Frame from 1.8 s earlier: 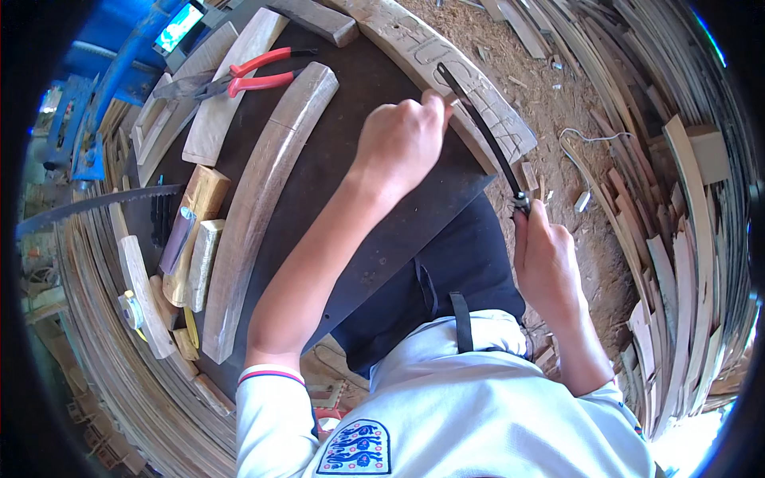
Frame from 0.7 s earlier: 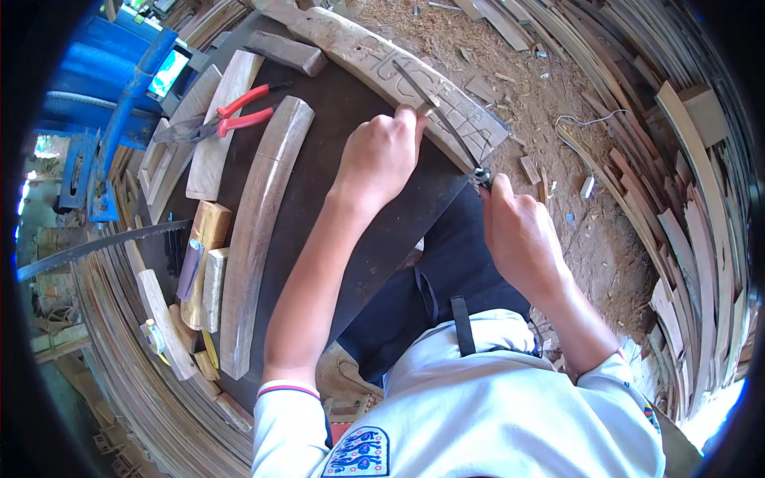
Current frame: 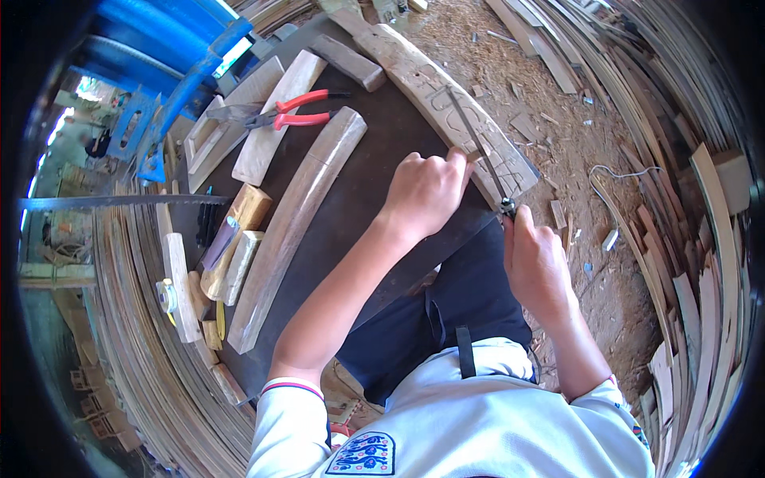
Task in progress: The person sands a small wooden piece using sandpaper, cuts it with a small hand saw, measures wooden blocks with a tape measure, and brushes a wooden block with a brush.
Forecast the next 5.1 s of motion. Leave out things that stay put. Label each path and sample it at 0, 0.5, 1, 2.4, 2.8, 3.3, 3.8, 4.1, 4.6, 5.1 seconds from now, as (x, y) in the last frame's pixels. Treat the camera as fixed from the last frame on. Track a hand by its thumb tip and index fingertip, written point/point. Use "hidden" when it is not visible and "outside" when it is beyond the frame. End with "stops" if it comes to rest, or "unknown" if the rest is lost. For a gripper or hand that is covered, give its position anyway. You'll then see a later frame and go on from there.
small hand saw with black wrapped handle: (498, 186) (503, 187) (506, 191) (436, 152) (388, 132) (373, 133) (376, 129) (388, 125) (386, 125) (410, 142)
small notched wooden piece: (471, 158) (478, 162) (482, 163) (349, 191) (338, 200) (320, 218) (332, 203) (350, 205) (350, 210) (382, 210)
left hand: (468, 164)/(450, 170) (474, 166)/(456, 173) (477, 170)/(457, 175) (367, 198)/(355, 184) (335, 205)/(364, 244) (313, 199)/(330, 277) (331, 202)/(348, 258) (372, 219)/(360, 239) (382, 232)/(369, 236) (395, 232)/(384, 238)
right hand: (508, 224)/(519, 232) (508, 228)/(519, 236) (510, 231)/(521, 238) (432, 210)/(436, 221) (390, 176)/(378, 181) (373, 178)/(350, 178) (375, 171)/(361, 178) (374, 169)/(365, 178) (372, 169)/(365, 189) (402, 179)/(388, 196)

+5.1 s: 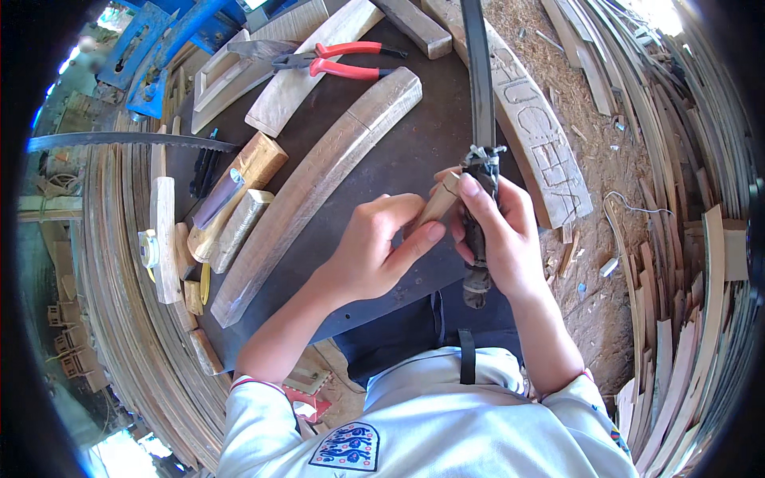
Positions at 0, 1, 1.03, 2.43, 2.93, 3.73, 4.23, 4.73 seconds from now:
small hand saw with black wrapped handle: (483, 131) (275, 202) (271, 201) (250, 189) stops
small notched wooden piece: (438, 206) (184, 297) (184, 299) (173, 252) stops
long wooden block with round plug marks: (305, 185) (305, 185) (305, 185) (287, 217) (236, 251) (336, 172) (336, 203) (339, 233)
yellow-handled brush: (204, 282) (204, 282) (204, 282) (185, 267) (166, 295) (328, 128) (360, 190) (372, 200)
left hand: (440, 230)/(419, 231) (192, 296)/(186, 298) (193, 299)/(188, 300) (181, 280)/(174, 273) (173, 314)/(160, 316) (343, 183)/(323, 147) (349, 213)/(334, 164) (342, 262)/(317, 225)
right hand: (467, 173)/(438, 185) (323, 156)/(287, 153) (317, 157)/(284, 155) (361, 144)/(340, 122) (292, 277)/(225, 232) (327, 139)/(328, 134) (352, 204)/(348, 194) (345, 217)/(360, 204)

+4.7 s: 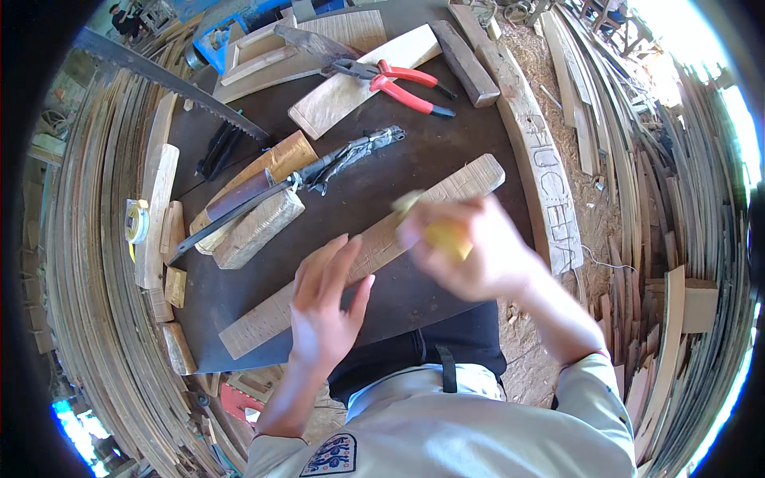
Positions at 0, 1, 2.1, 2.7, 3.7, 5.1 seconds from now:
long wooden block with round plug marks: (371, 251) (368, 249) (330, 243) stops
yellow-handled brush: (435, 229) (488, 177) (454, 174) (437, 183) (420, 209) (192, 325)
left hand: (368, 279)/(358, 240) (351, 283)/(325, 254) (319, 277)/(287, 248) (328, 271)/(297, 244) (338, 268)/(290, 222) (209, 314)/(199, 310)
right hand: (408, 240)/(419, 231) (461, 150)/(478, 177) (427, 155)/(438, 159) (430, 149)/(423, 170) (393, 194)/(400, 203) (356, 260)/(349, 219)

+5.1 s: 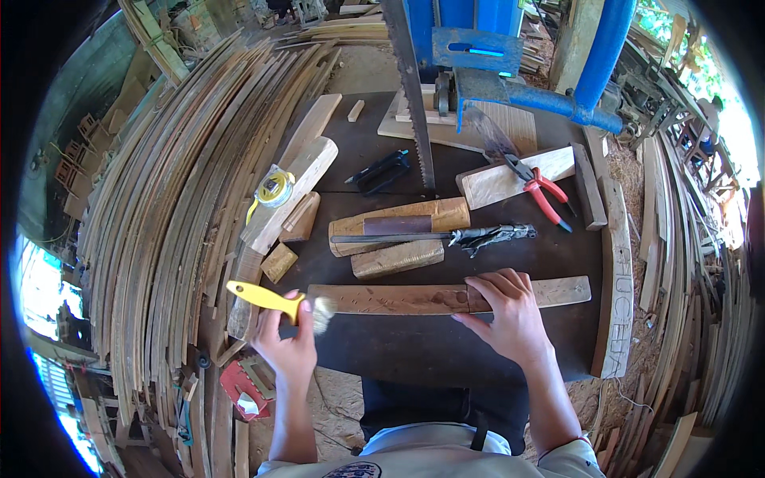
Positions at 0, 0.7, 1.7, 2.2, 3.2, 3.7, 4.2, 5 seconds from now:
long wooden block with round plug marks: (448, 299) (442, 326) (452, 323) (468, 319) (460, 321) (459, 325) (454, 322) (449, 344)
yellow-handled brush: (285, 305) (309, 315) (386, 307) (588, 293) (512, 317) (499, 325) (526, 314) (505, 337)
left hand: (305, 304)/(297, 296) (329, 314)/(313, 306) (388, 317)/(376, 319) (476, 328)/(467, 300) (478, 339)/(463, 308) (469, 342)/(456, 309) (437, 340)/(422, 307) (448, 361)/(438, 337)
right hand: (460, 317)/(471, 282) (451, 347)/(459, 323) (449, 349)/(466, 282) (588, 284)/(584, 280) (495, 315)/(499, 310) (482, 318)/(483, 312) (513, 308)/(512, 300) (497, 326)/(490, 326)

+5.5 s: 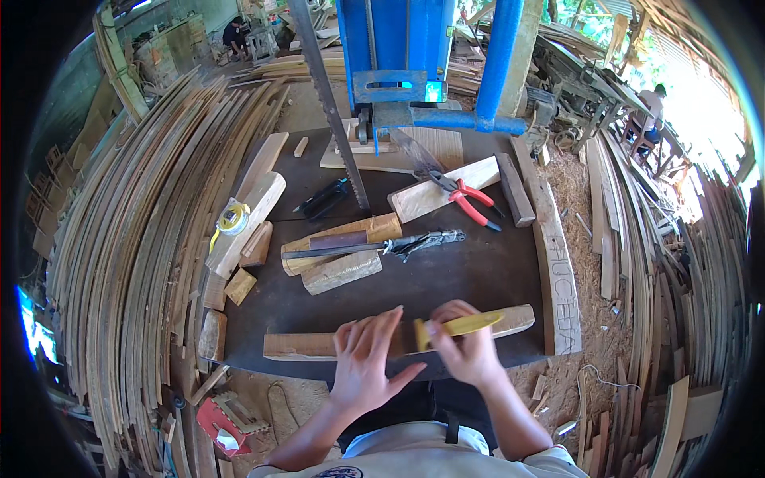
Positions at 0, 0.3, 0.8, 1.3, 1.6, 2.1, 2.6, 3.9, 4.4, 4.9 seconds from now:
long wooden block with round plug marks: (402, 339) (399, 336) (393, 343) (393, 343) (393, 343) (393, 343) (389, 348) (382, 348) (413, 353) (413, 353)
yellow-handled brush: (440, 330) (372, 351) (272, 314) (328, 313) stops
yellow and clear tape measure: (232, 219) (232, 219) (232, 219) (232, 219) (232, 219) (232, 219) (232, 219) (232, 215) (293, 289) (451, 327)
left hand: (413, 360)/(397, 316) (361, 356)/(364, 329) (278, 326)/(274, 316) (351, 417)/(287, 244) (318, 356)/(278, 252) (265, 268)/(255, 216) (359, 351)/(348, 319) (251, 227)/(225, 189) (320, 311)/(274, 243) (441, 329)/(426, 293)
right hand: (425, 329)/(431, 329) (381, 357)/(394, 337) (449, 325)/(460, 293) (463, 324)/(509, 215) (459, 303)/(493, 207) (485, 242)/(497, 199) (434, 356)/(436, 314) (435, 353)/(446, 325) (416, 365)/(425, 312) (443, 345)/(449, 300)

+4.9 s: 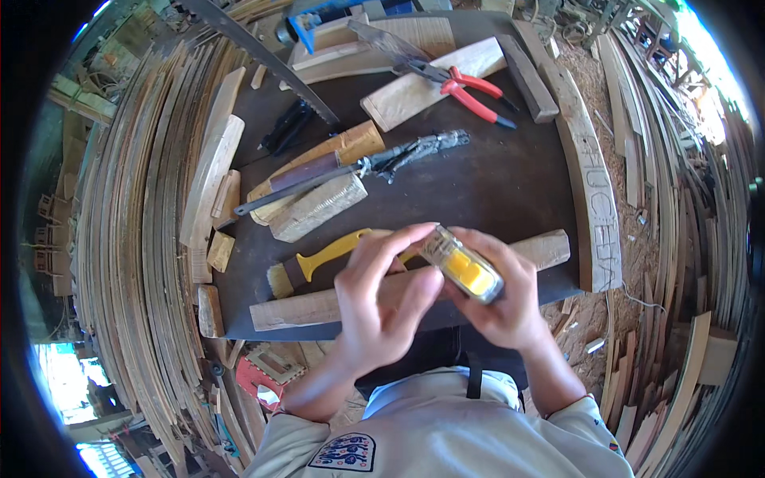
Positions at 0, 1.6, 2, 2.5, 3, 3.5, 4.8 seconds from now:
yellow and clear tape measure: (463, 265) (588, 237) (592, 236) (593, 233) (595, 235) (595, 236) (542, 328)
left hand: (445, 277)/(420, 226) (228, 319)/(227, 311) (233, 314)/(231, 304) (239, 308)/(244, 308) (244, 312)/(246, 315) (244, 296)/(247, 316) (472, 243)/(445, 252)
right hand: (454, 290)/(455, 232) (616, 253)/(603, 226) (607, 248)/(596, 225) (608, 247)/(596, 223) (608, 251)/(597, 228) (607, 253)/(595, 221) (523, 344)/(530, 297)

